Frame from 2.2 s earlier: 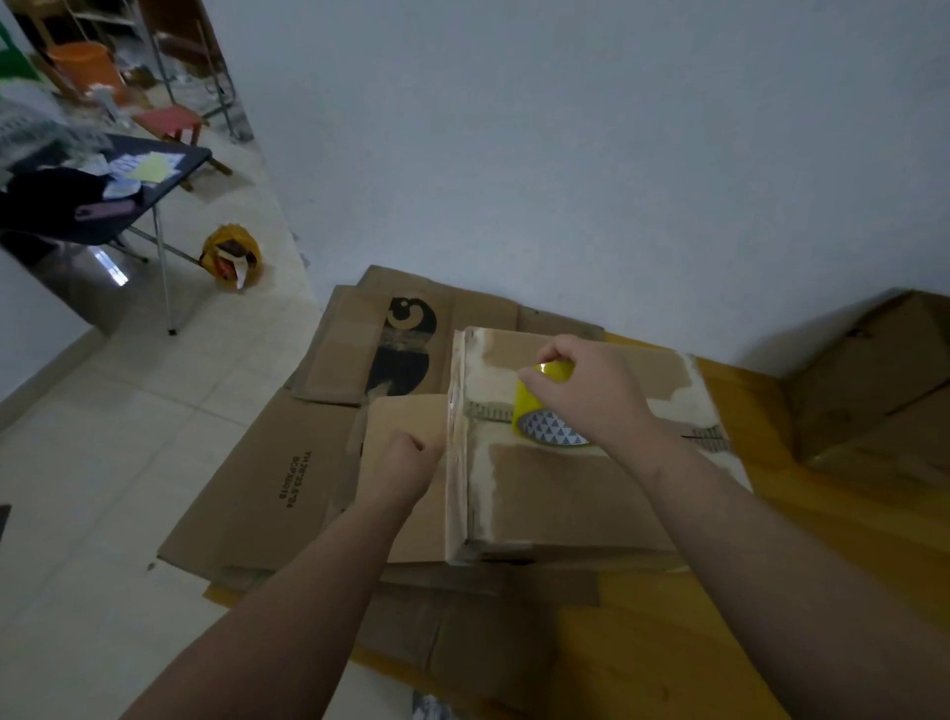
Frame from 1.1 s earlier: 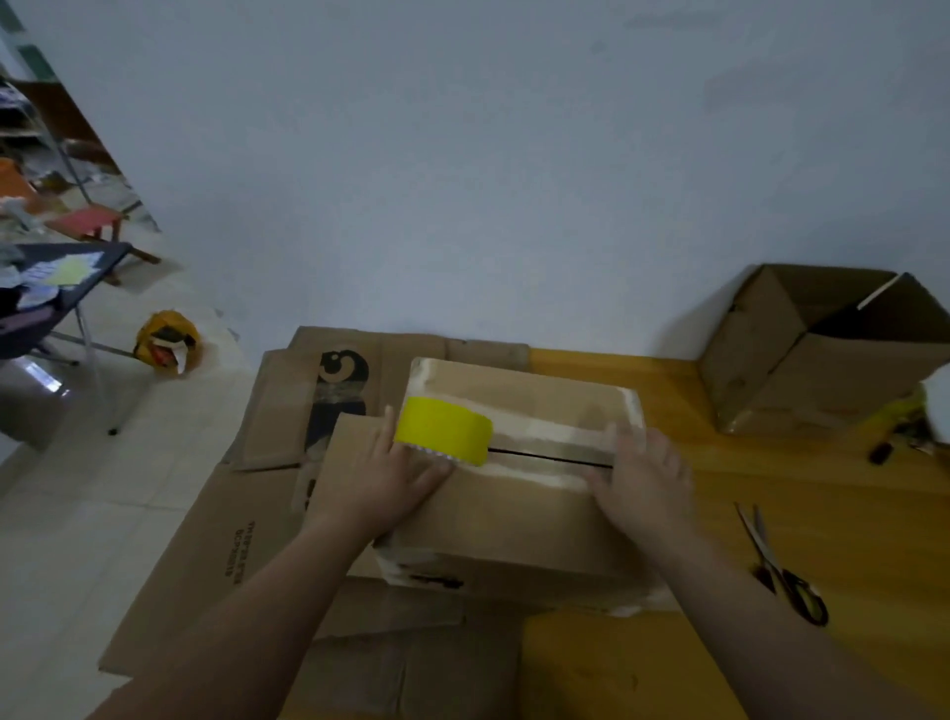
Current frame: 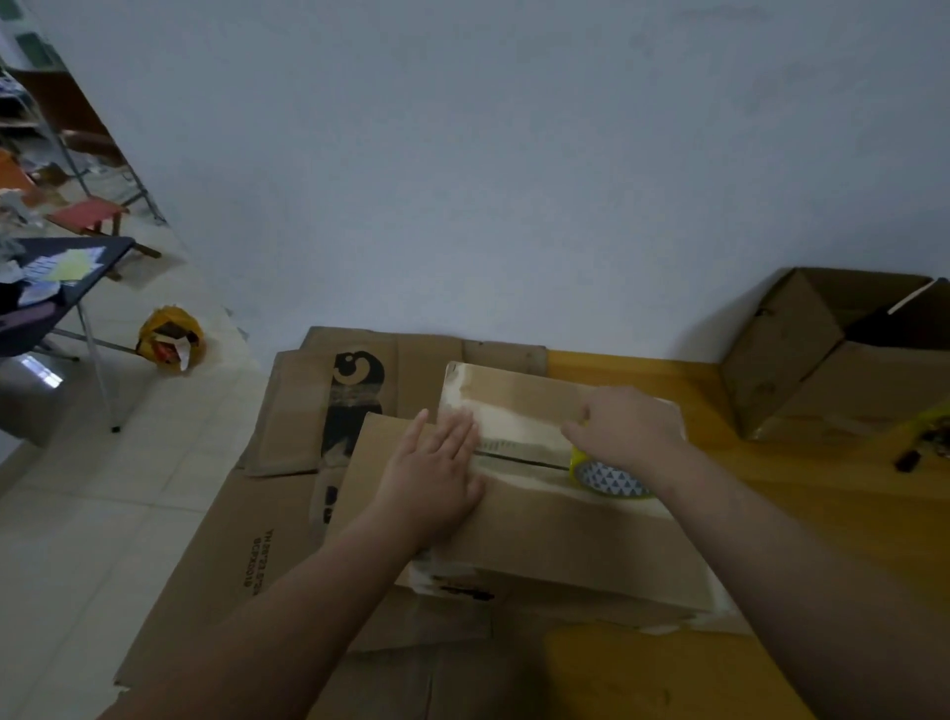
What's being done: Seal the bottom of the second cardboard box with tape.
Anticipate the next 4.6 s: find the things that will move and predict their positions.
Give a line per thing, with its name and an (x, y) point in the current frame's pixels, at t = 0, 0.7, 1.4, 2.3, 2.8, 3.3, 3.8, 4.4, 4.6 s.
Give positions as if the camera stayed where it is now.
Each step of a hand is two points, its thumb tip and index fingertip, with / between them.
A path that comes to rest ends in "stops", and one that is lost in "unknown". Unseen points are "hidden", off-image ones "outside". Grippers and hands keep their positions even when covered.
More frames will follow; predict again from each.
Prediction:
cardboard box with torn tape marks: (552, 502) (572, 506) (559, 502) (576, 493) (565, 500) (565, 502) (615, 478) (662, 489) (665, 490)
yellow tape roll: (609, 469) (645, 438) (717, 486) (802, 522) (768, 527) (687, 643) stops
left hand: (489, 464)/(476, 408) (577, 494)/(511, 414) (631, 504)/(594, 438) (671, 518)/(592, 435) (570, 478)/(544, 426) (507, 514)/(428, 492) (592, 528)/(513, 513) (609, 464)/(579, 442) (610, 467)/(578, 433)
right hand: (567, 409)/(595, 434) (603, 380)/(637, 421) (656, 423)/(677, 446) (700, 473)/(763, 489) (681, 484)/(710, 494) (652, 440)/(669, 378) (736, 426)/(750, 449) (741, 515)/(764, 499) (705, 521)/(693, 467)

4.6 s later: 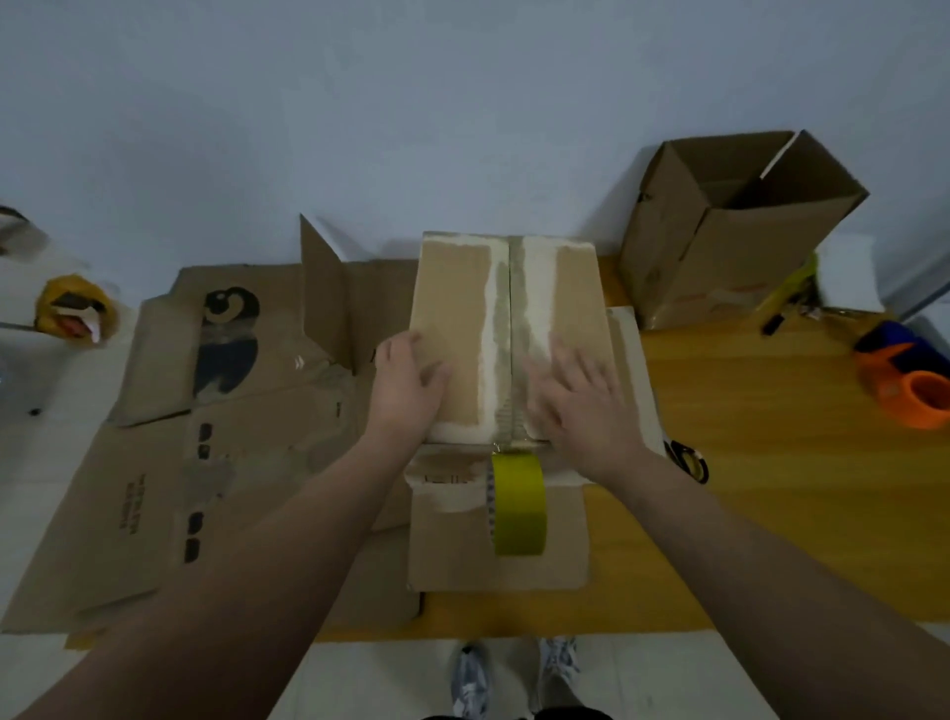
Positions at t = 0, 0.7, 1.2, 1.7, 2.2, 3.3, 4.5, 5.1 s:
yellow tape roll: (517, 503) (521, 501) (509, 561) (504, 555) (503, 524) (520, 522) (502, 551) (492, 552)
black-handled scissors: (683, 457) (683, 457) (683, 457) (683, 457) (683, 457) (728, 513) (622, 543) (571, 512)
left hand: (445, 358)/(417, 331) (521, 497)/(520, 484) (493, 520)/(492, 571) (495, 522)/(495, 547) (497, 489)/(484, 502) (521, 499)/(493, 486) (494, 491)/(490, 490) (493, 485)/(487, 485)
right hand: (533, 395)/(524, 346) (503, 438)/(492, 388) (505, 436)/(495, 386) (499, 453)/(501, 388) (493, 454)/(502, 385) (703, 525)/(737, 509) (581, 539)/(585, 539) (545, 525)/(550, 518)

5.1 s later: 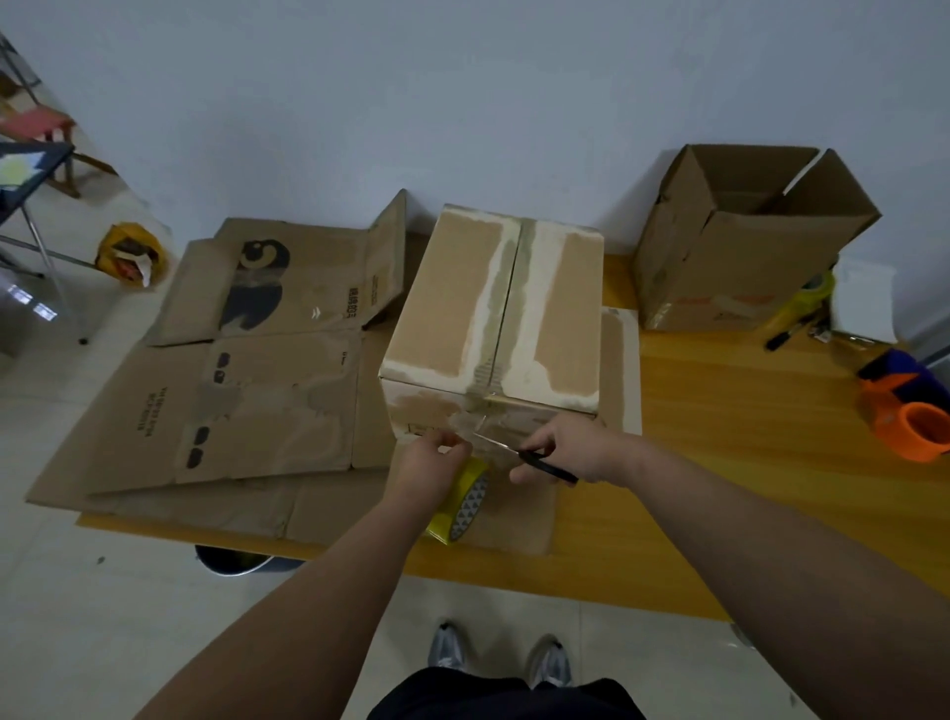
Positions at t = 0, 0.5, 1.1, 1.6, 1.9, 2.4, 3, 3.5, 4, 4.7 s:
yellow tape roll: (459, 500) (426, 537) (499, 531) (442, 510) (404, 483) (393, 455) (388, 450) (423, 402) (490, 393) (445, 371)
black-handled scissors: (527, 456) (515, 465) (700, 509) (685, 506) (674, 504) (652, 501) stops
left hand: (467, 436)/(463, 437) (432, 476)/(428, 480) (493, 467)/(489, 473) (438, 446)/(441, 452) (401, 419)/(403, 424) (395, 405)/(399, 407) (397, 419)/(386, 380) (378, 365)/(380, 374) (351, 342)/(358, 347) (339, 353)/(340, 365)
right hand: (506, 472)/(514, 470) (486, 495)/(494, 463) (700, 523)/(711, 526) (516, 356)/(516, 314) (465, 376)/(484, 327) (454, 397)/(481, 335) (405, 415)/(399, 422) (425, 387)/(445, 370) (482, 334)/(485, 334) (419, 341)/(431, 358)

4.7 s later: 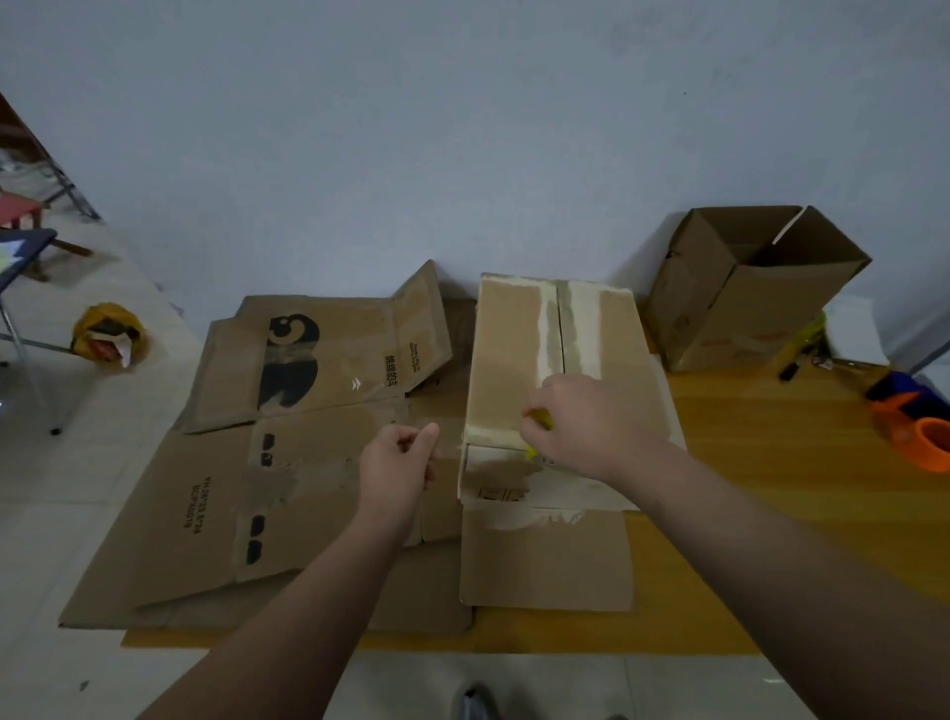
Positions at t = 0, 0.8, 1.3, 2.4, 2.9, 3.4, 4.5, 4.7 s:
yellow tape roll: (546, 435) (542, 456) (544, 456) (551, 451) (558, 445) (566, 449) (679, 455) (701, 457)
left hand: (428, 426)/(429, 438) (450, 449)/(454, 470) (456, 454)/(428, 490) (485, 469)/(503, 390) (474, 455)/(490, 424) (486, 492)/(483, 431) (586, 494)/(568, 424) (584, 502)/(564, 427)
right hand: (521, 409)/(525, 423) (509, 408)/(528, 437) (507, 405)/(522, 429) (507, 400)/(515, 424) (516, 393)/(509, 388) (554, 399)/(594, 444) (627, 422)/(650, 435) (655, 410)/(703, 435)

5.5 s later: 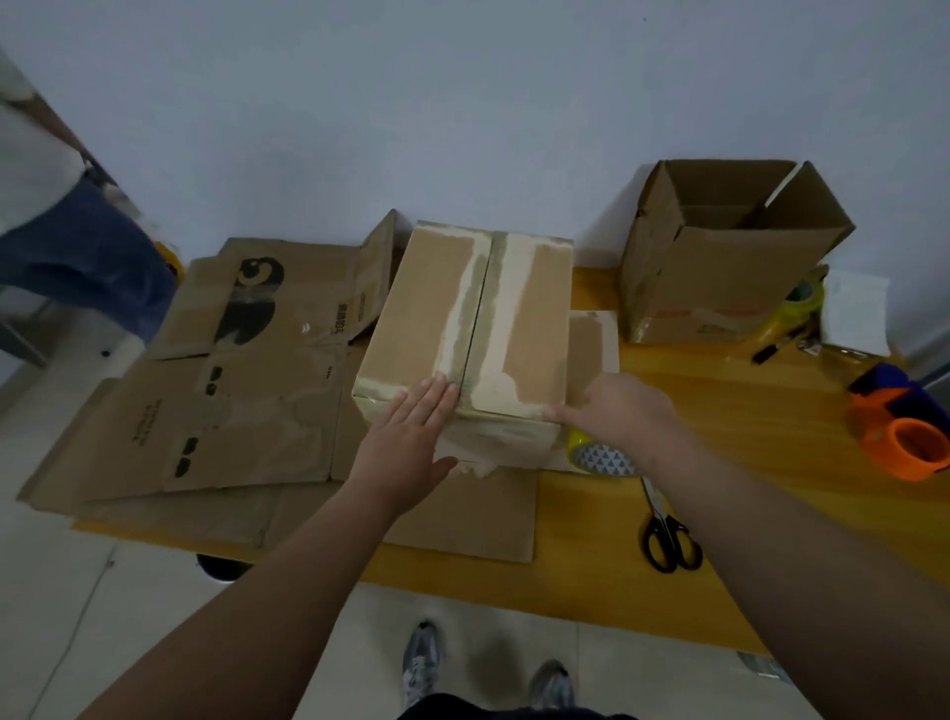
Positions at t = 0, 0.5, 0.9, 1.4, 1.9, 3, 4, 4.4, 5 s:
cardboard box with torn tape marks: (472, 344) (472, 344) (482, 341) (440, 336) (452, 362) (481, 345) (494, 347) (489, 349) (487, 353)
yellow tape roll: (600, 450) (600, 450) (572, 473) (572, 473) (572, 473) (446, 491) (458, 503) (457, 527) (465, 518)
left hand: (463, 447)/(455, 373) (442, 430)/(418, 366) (387, 363)/(378, 352) (327, 258)/(327, 249) (356, 312)/(328, 299) (447, 467)/(445, 476) (443, 475)/(415, 472) (437, 478)/(422, 481) (443, 476)/(435, 481)
right hand: (540, 401)/(594, 422) (538, 399)/(564, 399) (557, 407)/(599, 432) (485, 402)/(543, 433) (420, 437)/(441, 488) (417, 434)/(395, 399) (436, 456)/(417, 401) (435, 452)/(415, 399) (426, 431)/(405, 390)

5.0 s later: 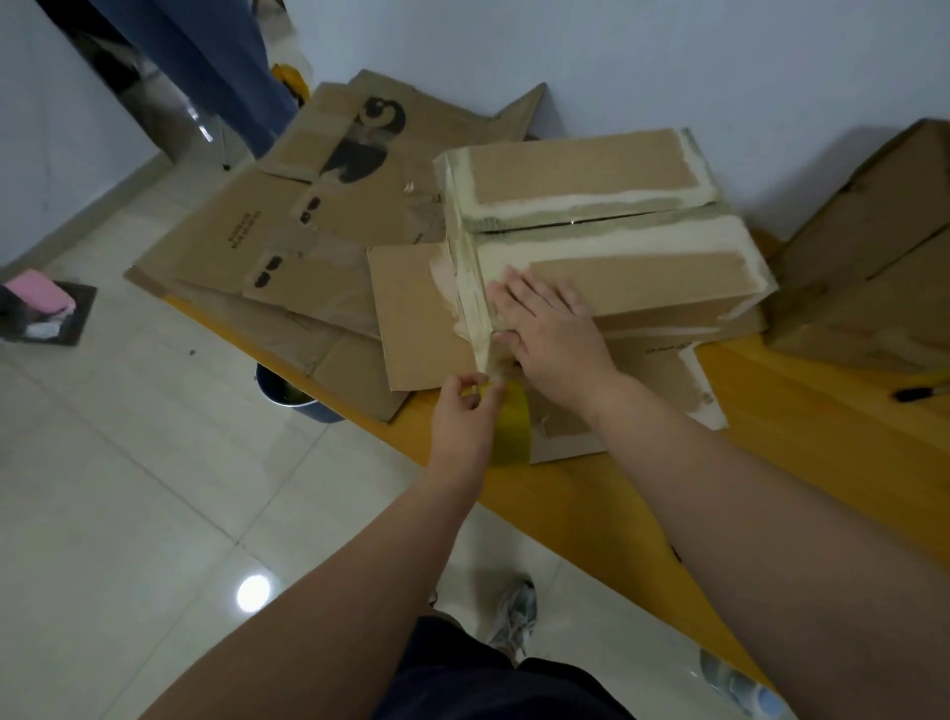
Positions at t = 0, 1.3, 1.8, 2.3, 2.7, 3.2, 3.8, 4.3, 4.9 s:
yellow tape roll: (506, 423) (536, 445) (512, 440) (498, 436) (499, 431) (492, 488) (673, 530) (726, 548) (727, 529)
black-handled scissors: hidden (678, 498) (625, 411) (564, 380) (565, 377) (590, 402) (795, 550) (874, 585) hidden
left hand: (500, 375)/(489, 377) (503, 388)/(496, 387) (487, 377)/(491, 385) (482, 375)/(489, 383) (487, 371)/(492, 380) (481, 418)/(482, 426) (662, 474)/(666, 470) (713, 503)/(721, 484) (718, 474)/(707, 469)
right hand: (500, 323)/(493, 274) (671, 510)/(673, 463) (592, 433)/(606, 416) (544, 395)/(545, 384) (548, 403)/(553, 388) (558, 426)/(559, 403) (786, 577)/(780, 574) (702, 483)/(719, 494) (742, 453)/(799, 406)

